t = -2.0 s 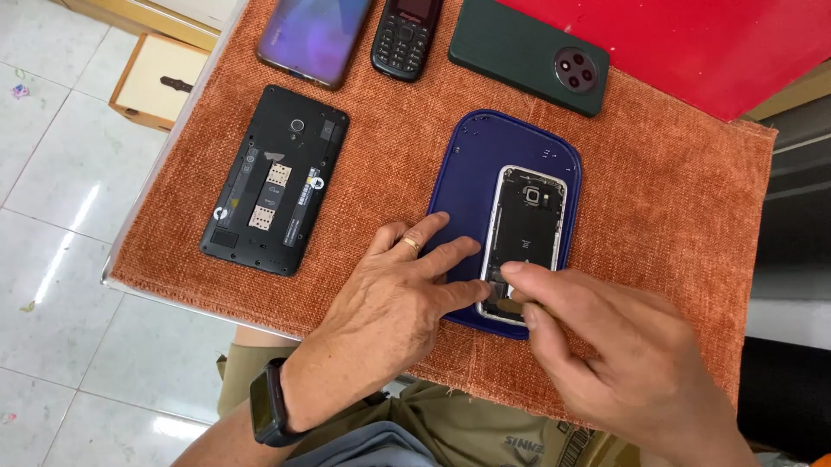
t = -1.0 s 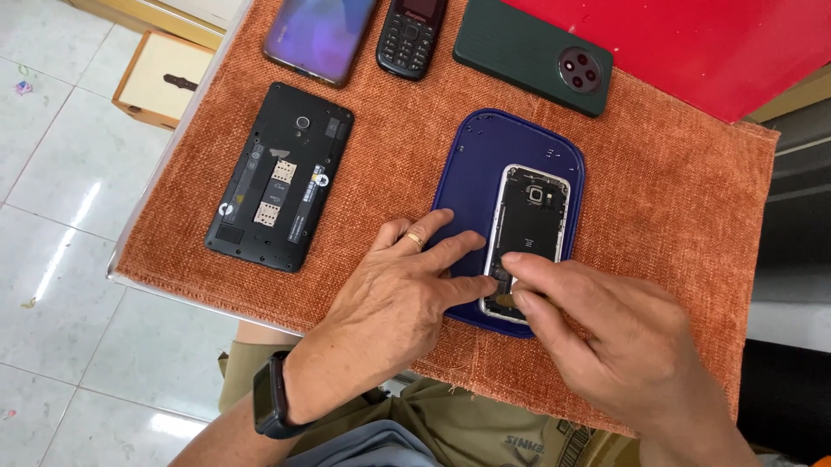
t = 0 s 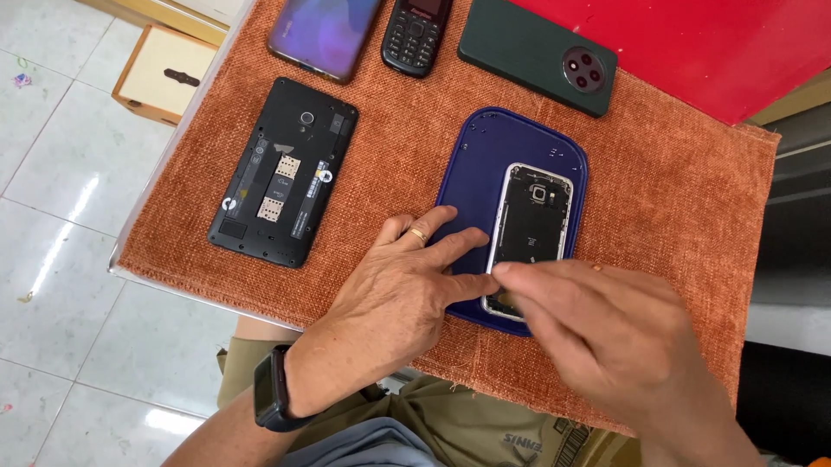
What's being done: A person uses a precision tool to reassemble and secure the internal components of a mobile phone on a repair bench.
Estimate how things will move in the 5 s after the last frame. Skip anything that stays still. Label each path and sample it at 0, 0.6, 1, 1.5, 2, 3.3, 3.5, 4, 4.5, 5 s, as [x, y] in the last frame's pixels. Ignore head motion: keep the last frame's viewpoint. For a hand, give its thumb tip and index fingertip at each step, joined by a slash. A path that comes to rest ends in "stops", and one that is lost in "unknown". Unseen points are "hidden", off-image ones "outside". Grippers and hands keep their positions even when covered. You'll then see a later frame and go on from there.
gold precision screwdriver: [510, 297] [512, 291] [513, 287] [523, 288] [565, 266] [555, 253] [551, 254] [545, 256] [534, 256] [542, 257]
right hand: [518, 291]/[505, 274] [532, 309]/[482, 288] [515, 296]/[504, 260] [527, 295]/[515, 265] [557, 250]/[561, 219] [530, 250]/[536, 205] [525, 254]/[528, 194] [530, 263]/[519, 212] [507, 275]/[500, 223] [517, 262]/[484, 203]

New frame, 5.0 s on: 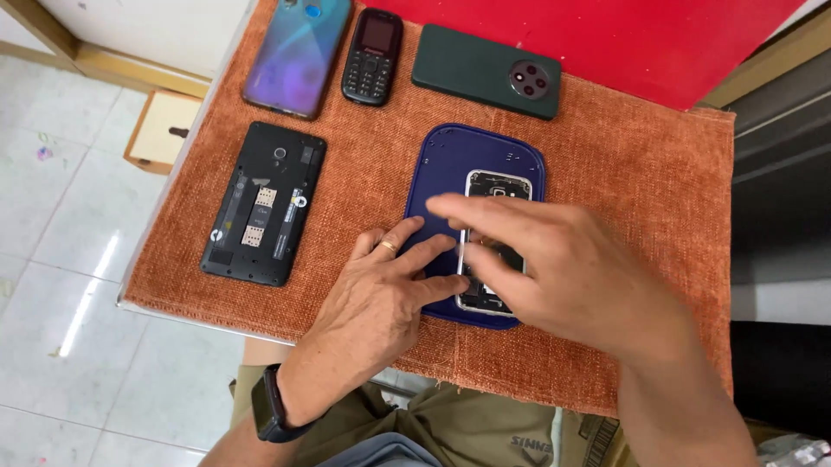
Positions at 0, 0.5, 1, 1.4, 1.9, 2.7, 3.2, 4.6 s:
left hand: [405, 301]/[463, 282] [411, 294]/[464, 279] [408, 295]/[465, 279] [406, 298]/[466, 280] [420, 291]/[466, 280] [418, 294]/[467, 280] [413, 295]/[467, 281] [431, 299]/[463, 289]
right hand: [466, 251]/[427, 203] [491, 223]/[452, 198] [474, 228]/[470, 198] [490, 234]/[449, 201] [482, 224]/[458, 197] [478, 224]/[459, 196] [479, 240]/[447, 216] [494, 234]/[470, 197]

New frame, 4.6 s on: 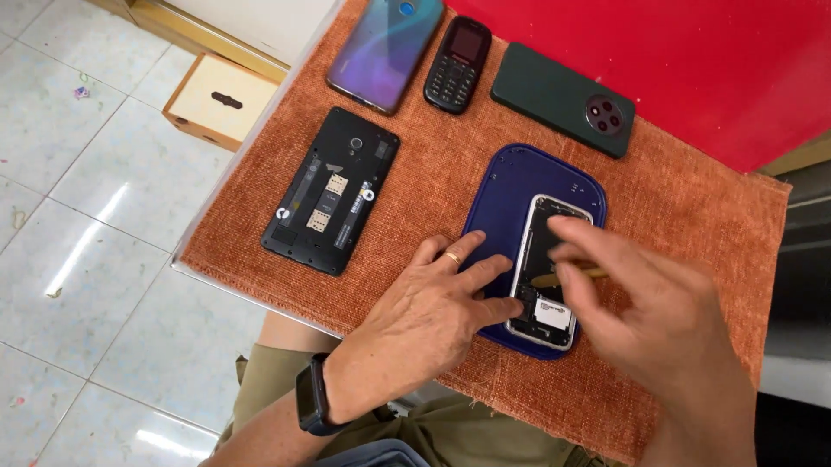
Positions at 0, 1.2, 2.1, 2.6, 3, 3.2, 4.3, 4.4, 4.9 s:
right hand: [568, 265]/[555, 224] [557, 274]/[543, 237] [563, 264]/[551, 230] [557, 268]/[557, 235] [559, 256]/[562, 227] [561, 274]/[538, 239] [568, 255]/[567, 226] [566, 268]/[547, 230] [564, 266]/[548, 230]

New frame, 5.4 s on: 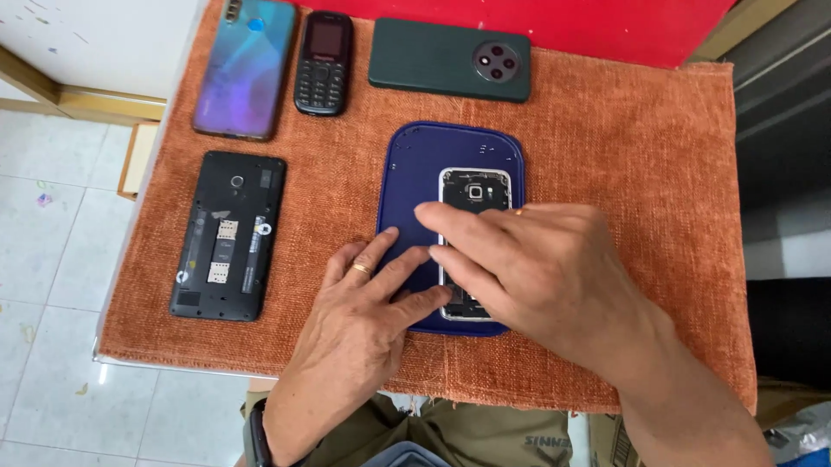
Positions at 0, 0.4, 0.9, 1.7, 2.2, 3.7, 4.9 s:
left hand: [401, 303]/[449, 288] [403, 301]/[448, 288] [404, 296]/[447, 288] [407, 299]/[450, 291] [402, 299]/[449, 292] [409, 306]/[450, 291] [438, 314]/[446, 300]
right hand: [436, 245]/[427, 209] [441, 245]/[428, 209] [457, 265]/[394, 235] [445, 244]/[425, 211] [443, 239]/[428, 200] [461, 251]/[415, 216] [493, 229]/[486, 173]

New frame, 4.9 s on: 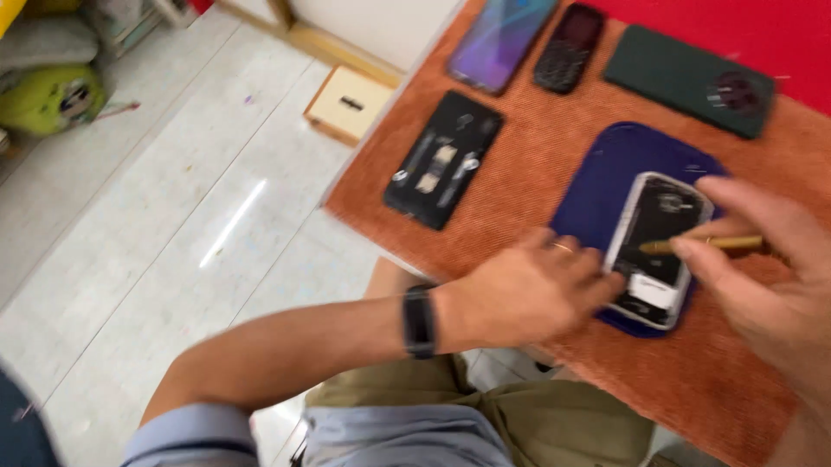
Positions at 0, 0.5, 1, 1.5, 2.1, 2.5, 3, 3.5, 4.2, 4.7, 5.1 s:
gold precision screwdriver: [701, 244] outside [776, 188] [785, 194] [770, 197] [769, 195] [782, 202] [771, 231] [743, 220] [739, 218] [736, 217]
left hand: [597, 294]/[609, 285] [575, 349]/[649, 346] [567, 233]/[601, 212] [574, 208]/[566, 210] [565, 264]/[579, 237] [562, 271]/[573, 245] [567, 268]/[577, 242] [579, 281]/[594, 259] [577, 289]/[606, 278] [572, 292]/[606, 279] [569, 290]/[606, 279]
right hand: [686, 239]/[708, 184] outside [769, 174]/[816, 134] [797, 184]/[788, 179] [775, 184]/[815, 141] [771, 185]/[812, 144] [782, 187]/[829, 146] [761, 216]/[822, 158] [720, 212]/[787, 161] stops

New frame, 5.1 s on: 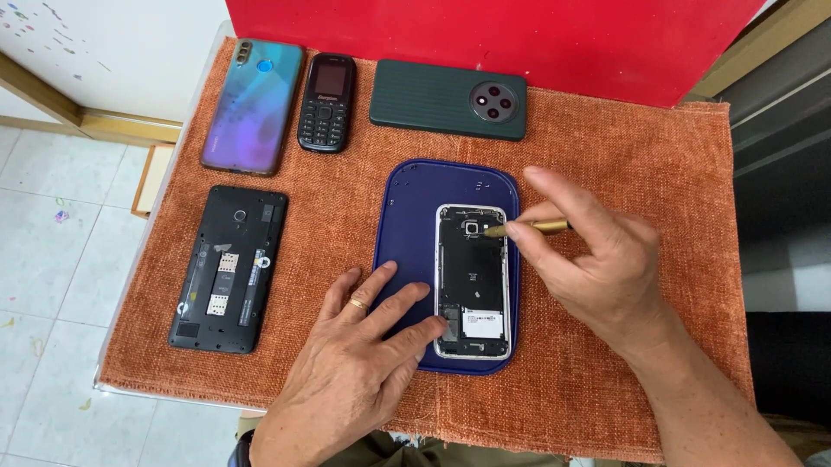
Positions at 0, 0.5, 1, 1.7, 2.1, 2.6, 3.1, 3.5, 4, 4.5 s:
gold precision screwdriver: [525, 227] [521, 233] [519, 233] [537, 212] [536, 212] [534, 213] [536, 214] [535, 217] [479, 230] [476, 222]
right hand: [511, 222]/[536, 173] [505, 230]/[522, 184] [506, 234]/[525, 180] [530, 216]/[543, 154] [529, 217]/[543, 154] [524, 221]/[539, 155] [524, 220]/[540, 155] [527, 221]/[539, 156] [485, 229]/[438, 201] [472, 221]/[430, 171]

